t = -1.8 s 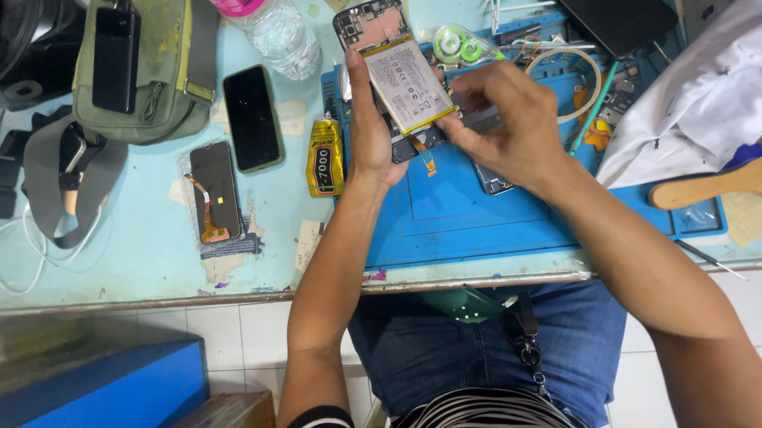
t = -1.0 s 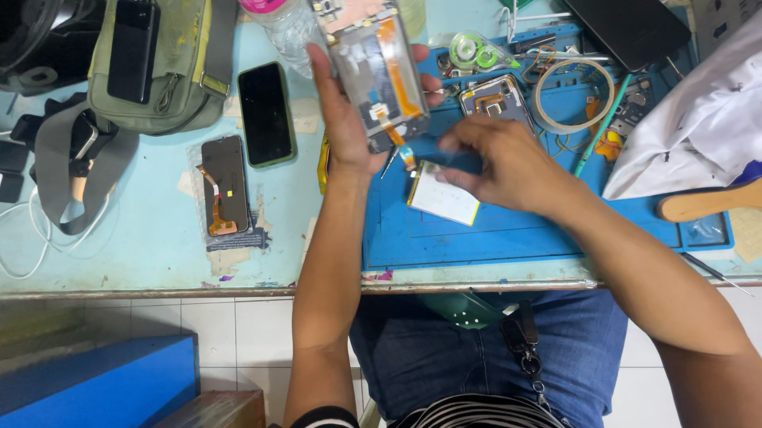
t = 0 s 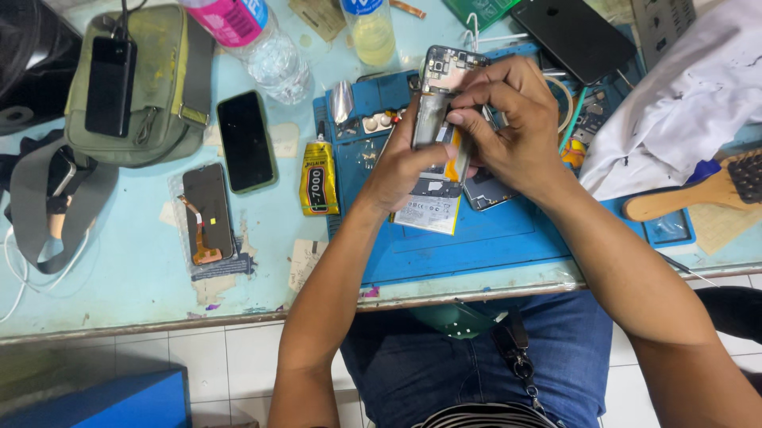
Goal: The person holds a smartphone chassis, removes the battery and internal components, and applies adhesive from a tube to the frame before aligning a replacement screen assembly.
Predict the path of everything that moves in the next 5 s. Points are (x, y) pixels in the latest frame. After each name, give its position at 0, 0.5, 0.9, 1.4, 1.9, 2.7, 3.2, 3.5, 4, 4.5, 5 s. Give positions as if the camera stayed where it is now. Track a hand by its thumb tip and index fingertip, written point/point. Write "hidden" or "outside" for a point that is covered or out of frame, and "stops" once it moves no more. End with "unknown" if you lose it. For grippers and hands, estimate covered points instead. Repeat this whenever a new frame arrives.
smartphone chassis with black screen: (445, 121) (447, 115) (461, 103) (476, 102) (468, 102) (466, 104) (463, 103) (456, 110) (450, 113) (463, 111) (454, 112)
left hand: (449, 139)/(453, 90) (449, 126)/(455, 92) (446, 118)/(447, 98) (450, 144)/(440, 82) (447, 140)/(440, 84) (455, 131)/(445, 85) (451, 131)/(440, 104) (449, 133)/(438, 113) (446, 127)/(447, 116) (451, 120)/(451, 115) (452, 128)/(448, 106)
right hand: (448, 116)/(460, 102) (472, 83)/(480, 76) (482, 76)/(474, 79) (506, 59)/(493, 66) (471, 95)/(483, 81) (469, 92)/(484, 93) (463, 101)/(474, 98) (459, 108)/(469, 106) (452, 111)/(464, 101) (459, 105)/(485, 45) (457, 104)/(465, 92)

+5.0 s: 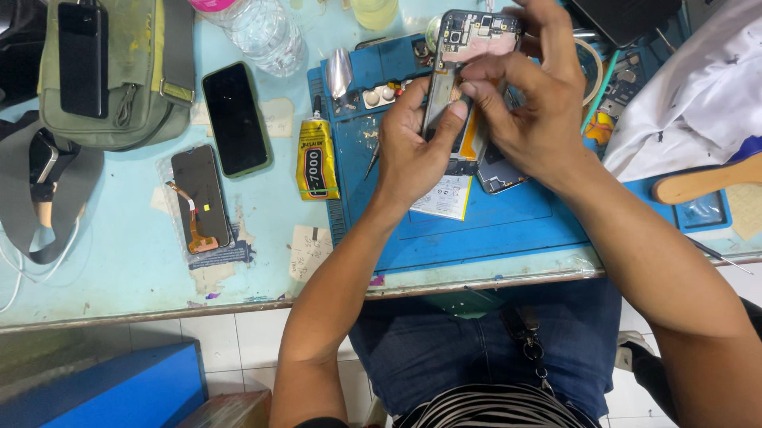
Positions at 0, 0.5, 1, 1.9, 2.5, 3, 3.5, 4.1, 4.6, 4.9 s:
smartphone chassis with black screen: (466, 89) (470, 89) (477, 80) (469, 92) (479, 94) (483, 96) (462, 79) (425, 69) (415, 63) (412, 58)
left hand: (463, 107)/(459, 81) (474, 121)/(458, 67) (479, 140)/(459, 61) (465, 102)/(468, 91) (468, 103)/(463, 84) (458, 99)/(476, 89) (414, 80)/(464, 79) (385, 71)/(421, 45) (389, 77)/(394, 30) (417, 90)/(376, 22)
right hand: (470, 80)/(479, 66) (475, 76)/(487, 73) (482, 65)/(499, 64) (473, 81)/(482, 71) (479, 75)/(498, 22) (485, 64)/(501, 12) (466, 79)/(483, 52) (434, 120)/(438, 88) (418, 156)/(432, 94) (432, 141)/(437, 95)

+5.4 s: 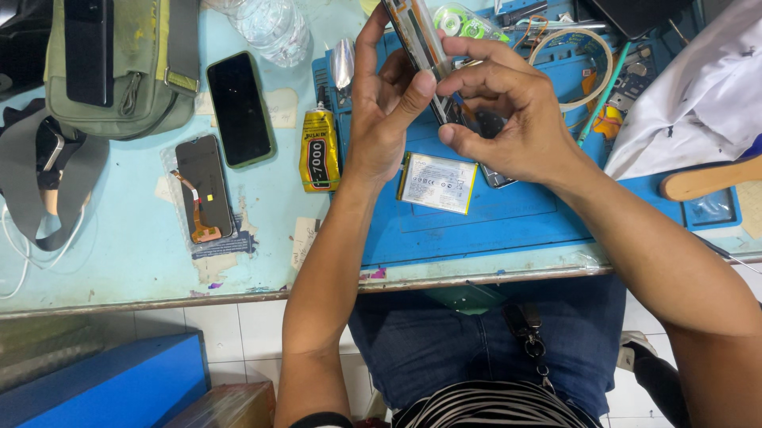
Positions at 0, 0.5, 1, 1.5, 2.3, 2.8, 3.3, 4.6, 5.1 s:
smartphone chassis with black screen: (423, 55) (431, 51) (444, 61) (441, 60) (445, 59) (437, 59) (426, 60) (402, 56) (417, 73)
left hand: (429, 82)/(389, 12) (444, 96)/(387, 7) (454, 96)/(389, 9) (449, 94)/(387, 11) (460, 117)/(389, 15) (454, 120)/(385, 18) (453, 116)/(379, 18) (383, 59)/(352, 18) (420, 74)/(367, 6)
right hand: (445, 133)/(442, 91) (459, 128)/(451, 86) (478, 120)/(466, 83) (475, 124)/(466, 85) (478, 128)/(463, 86) (470, 131)/(455, 88) (467, 133)/(453, 91) (491, 80)/(480, 53) (464, 151)/(447, 110)

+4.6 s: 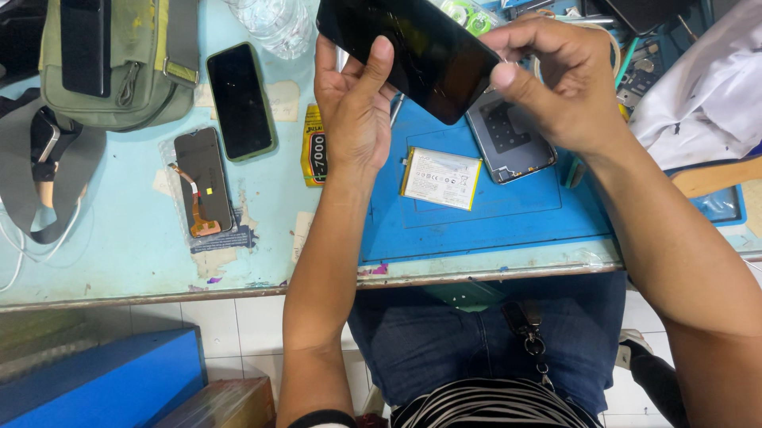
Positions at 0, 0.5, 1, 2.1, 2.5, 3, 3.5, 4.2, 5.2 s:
smartphone chassis with black screen: (405, 48) (420, 65) (423, 65) (402, 54) (395, 40) (404, 47) (412, 51) (411, 54) (406, 56)
left hand: (385, 51)/(353, 8) (424, 66)/outside (434, 76)/outside (408, 83)/outside (413, 84)/outside (426, 87)/outside (440, 88)/outside (446, 115)/(350, 7) (441, 110)/(328, 3)
right hand: (497, 73)/(485, 45) (468, 146)/(451, 103) (467, 147)/(455, 111) (443, 159)/(438, 96) (438, 139)/(435, 88) (445, 136)/(440, 89) (458, 130)/(448, 93) (460, 130)/(448, 95) (460, 131)/(444, 99)

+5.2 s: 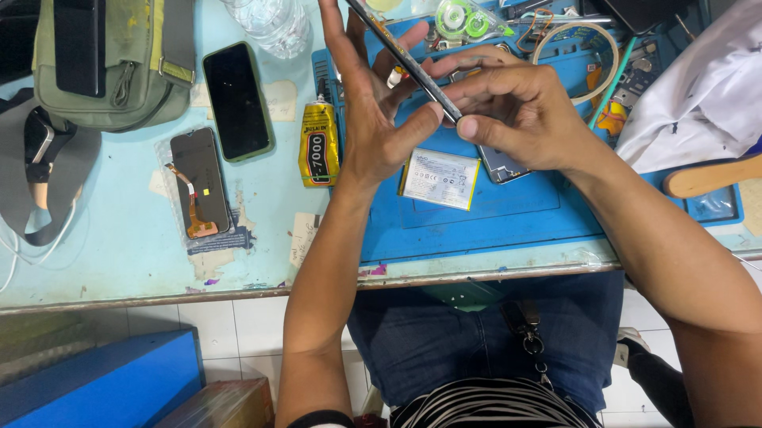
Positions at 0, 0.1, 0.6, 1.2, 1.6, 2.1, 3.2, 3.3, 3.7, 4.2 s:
smartphone chassis with black screen: (404, 57) (400, 58) (388, 62) (387, 67) (386, 71) (389, 71) (405, 44) (404, 46) (407, 46) (386, 44)
left hand: (439, 111)/(326, 5) (434, 109)/(325, 4) (416, 96)/(320, 11) (387, 78)/(321, 13) (373, 62)/(327, 18) (370, 59)/(329, 15) (453, 108)/(335, 3) (453, 107)/(334, 1) (452, 108)/outside (401, 74)/(331, 0)
right hand: (459, 132)/(442, 100) (458, 132)/(440, 100) (453, 137)/(437, 105) (454, 138)/(436, 108) (453, 139)/(436, 111) (456, 138)/(439, 109) (468, 115)/(450, 83) (467, 115)/(450, 83) (466, 115)/(454, 86) (478, 76)/(473, 54)

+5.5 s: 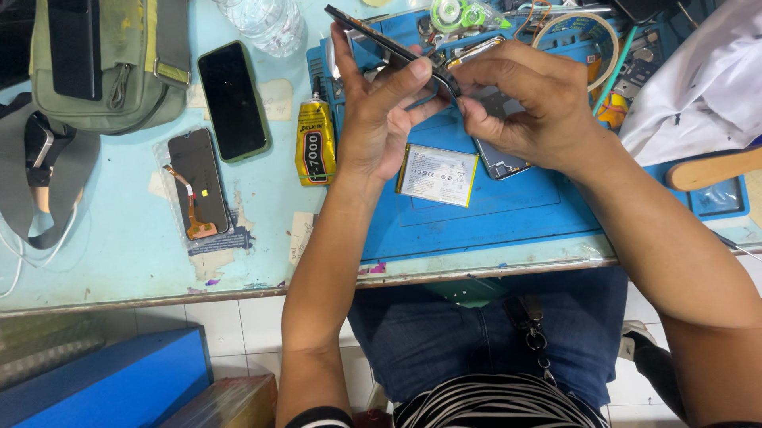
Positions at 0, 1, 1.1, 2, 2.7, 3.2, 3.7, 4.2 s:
smartphone chassis with black screen: (393, 51) (398, 60) (395, 65) (413, 35) (443, 56) (450, 71) (439, 65) (425, 62)
left hand: (416, 74)/(334, 26) (392, 72)/(359, 13) (391, 69)/(365, 16) (406, 60)/(308, 1) (429, 77)/(378, 4) (466, 106)/(407, 8) (467, 106)/(390, 10) (462, 96)/outside
right hand: (460, 99)/(463, 77) (463, 114)/(449, 81) (467, 100)/(452, 74) (489, 58)/(489, 54) (482, 66)/(495, 65) (482, 72)/(483, 75) (479, 77)/(479, 79) (461, 113)/(455, 81)

